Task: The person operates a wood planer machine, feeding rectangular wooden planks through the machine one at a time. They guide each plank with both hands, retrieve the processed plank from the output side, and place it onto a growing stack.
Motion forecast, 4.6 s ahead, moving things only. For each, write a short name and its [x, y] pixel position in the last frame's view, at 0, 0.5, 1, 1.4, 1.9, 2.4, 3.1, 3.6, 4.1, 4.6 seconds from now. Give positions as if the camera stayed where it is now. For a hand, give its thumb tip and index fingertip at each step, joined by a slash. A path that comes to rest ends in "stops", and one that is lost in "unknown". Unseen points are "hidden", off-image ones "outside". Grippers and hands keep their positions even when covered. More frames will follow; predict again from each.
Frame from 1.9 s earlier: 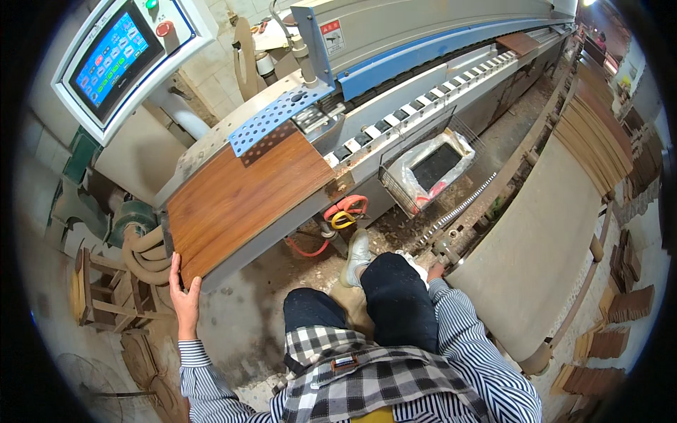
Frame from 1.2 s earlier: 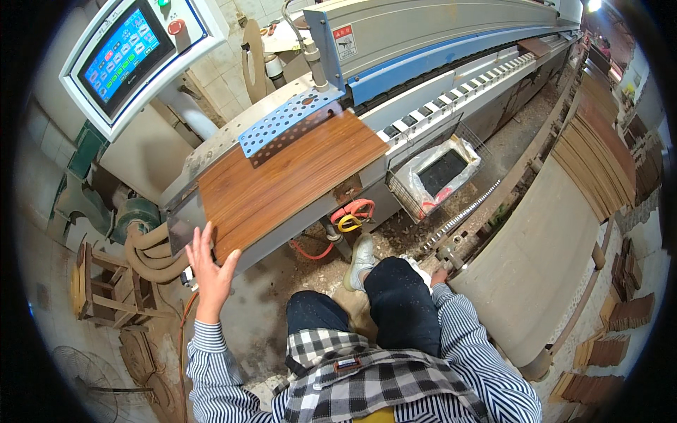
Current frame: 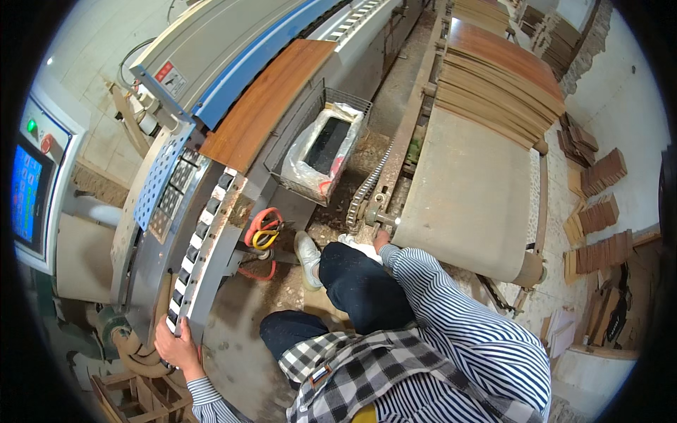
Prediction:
brown wood-grain plank: [506, 58] [506, 58] [506, 58] [506, 58] [506, 58] [506, 58] [504, 152] [501, 150] [465, 172] [224, 286]
left hand: [181, 319]/[162, 316] [179, 318]/[161, 317] [178, 319]/[161, 318] [177, 318]/[159, 317] [176, 318]/[159, 316] [178, 313]/[161, 313] [184, 300]/[167, 303] [184, 298]/[168, 302] [191, 305]/[169, 301] [245, 357]/[209, 344]
right hand: [373, 236]/[373, 234] [372, 236]/[372, 234] [372, 236]/[372, 233] [371, 237]/[371, 233] [368, 235]/[370, 232] [370, 239]/[372, 236] [431, 196]/[418, 181] [507, 203]/[494, 213] [511, 240]/[509, 235] [289, 265]/[285, 264]

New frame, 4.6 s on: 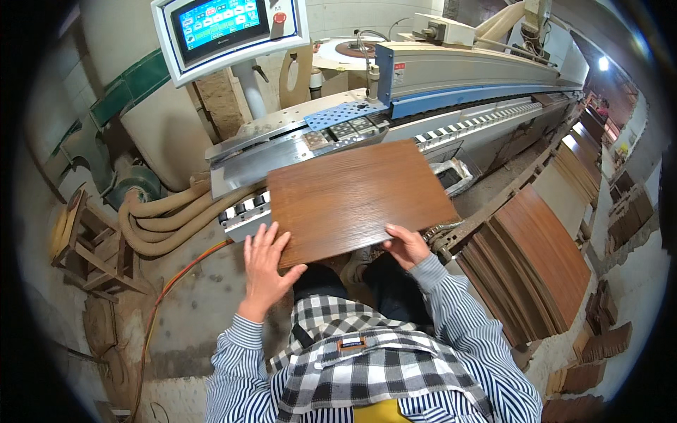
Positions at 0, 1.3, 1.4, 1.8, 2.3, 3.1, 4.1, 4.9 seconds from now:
brown wood-grain plank: [358, 199] [485, 118] stops
brown wood-grain plank: [544, 249] [544, 249] [544, 249] [560, 246] [550, 248] [506, 245] [295, 167] [312, 165]
left hand: [302, 267]/[285, 235] [295, 197]/[287, 178] [293, 196]/[286, 178] [294, 196]/[288, 178] [293, 197]/[287, 179] [303, 217]/[292, 191] [260, 217]/[242, 197] [250, 219]/[238, 199]
right hand: [391, 226]/[388, 225] [430, 262]/[428, 256] [460, 245]/[461, 233] [495, 234]/[495, 221] [533, 273]/[521, 278] [515, 287]/[514, 283] [388, 248]/[380, 242] [398, 297]/[396, 290]

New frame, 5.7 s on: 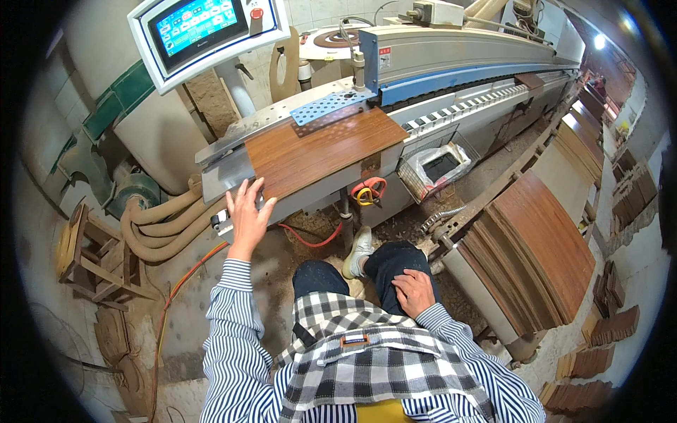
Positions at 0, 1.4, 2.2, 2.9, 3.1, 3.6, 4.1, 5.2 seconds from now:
brown wood-grain plank: [323, 148] [474, 104] stops
brown wood-grain plank: [550, 235] [558, 243] [482, 228] [264, 184] [266, 173] [270, 169] [274, 170] [482, 94]
right hand: [399, 290]/[396, 283] [544, 272]/[528, 273] [504, 274]/[503, 266] [358, 195]/[350, 187] [387, 244]/[382, 230] [405, 288]/[404, 275] [405, 288]/[403, 276] [415, 279]/[415, 265]

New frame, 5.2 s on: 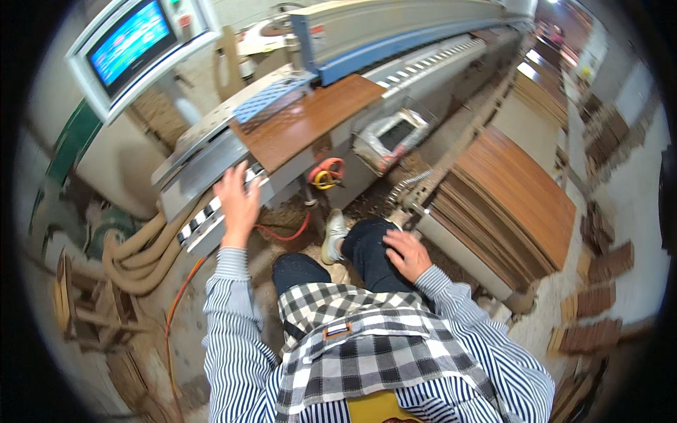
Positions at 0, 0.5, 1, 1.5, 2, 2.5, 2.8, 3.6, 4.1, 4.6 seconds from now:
brown wood-grain plank: [520, 188] [532, 189] [539, 189] [519, 194] [497, 198] [250, 211] [159, 227] [188, 184] [188, 184] [210, 161]
left hand: [255, 180]/[241, 165] [211, 207]/[202, 200] unknown
right hand: [392, 253]/[389, 239] [450, 173]/[452, 152] [460, 216]/[464, 204] [489, 208]/[473, 214] [525, 238]/[523, 236] [387, 200]/[383, 196] [309, 183]/[301, 183] [385, 269]/[381, 258] stops

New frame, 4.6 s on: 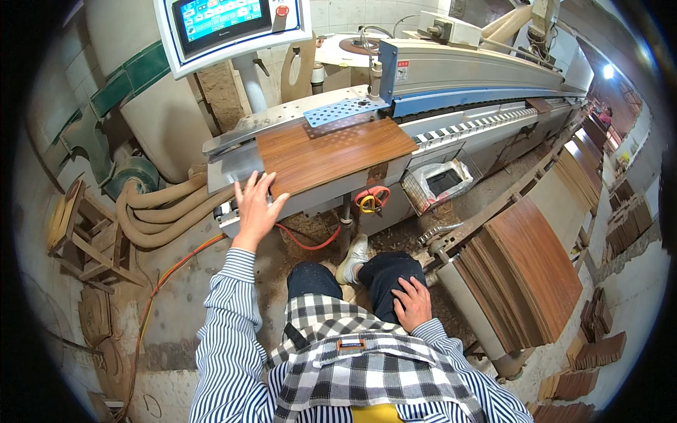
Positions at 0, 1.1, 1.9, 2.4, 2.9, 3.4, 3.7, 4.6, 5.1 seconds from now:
brown wood-grain plank: [334, 154] [488, 110] stops
brown wood-grain plank: [543, 260] [545, 259] [515, 262] [460, 224] [308, 184] [288, 165] [294, 164] [313, 159] [478, 122]
right hand: [397, 302]/[396, 292] [485, 277]/[492, 265] [530, 301]/[522, 298] [486, 277]/[485, 271] [357, 204]/[350, 202] [396, 297]/[397, 280] [396, 302]/[395, 292] stops

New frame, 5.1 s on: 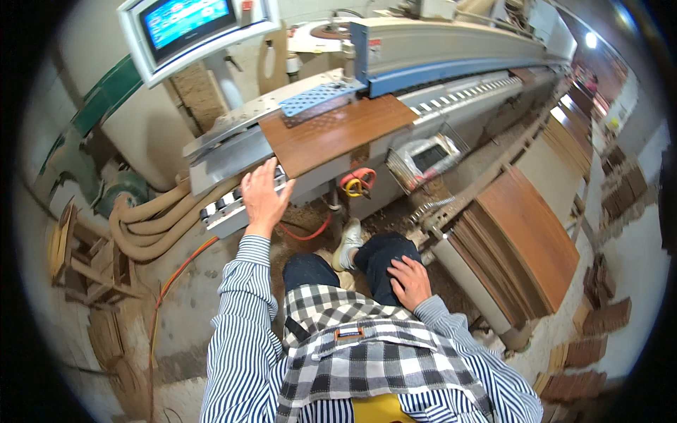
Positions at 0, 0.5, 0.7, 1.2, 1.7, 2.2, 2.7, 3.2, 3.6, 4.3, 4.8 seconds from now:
brown wood-grain plank: [532, 231] [533, 232] [532, 229] [531, 233] [512, 240] [430, 194] [288, 170] [277, 155] [278, 155] [284, 155] [327, 135]
left hand: [289, 183]/[271, 161] [279, 183]/[268, 163] [278, 184]/[267, 164] [280, 184]/[269, 165] [282, 185]/[270, 165] [304, 233]/[287, 196] [253, 234]/[231, 212] [241, 209]/[218, 192] [240, 209]/[215, 188] [236, 208]/[216, 187] [290, 182]/[268, 158]
right hand: [395, 280]/[392, 270] [474, 207]/[475, 188] [477, 229]/[478, 210] [525, 257]/[515, 259] [531, 278]/[526, 275] [462, 238]/[459, 232] [336, 186]/[327, 185] [393, 278]/[392, 262] [396, 280]/[394, 268] stops

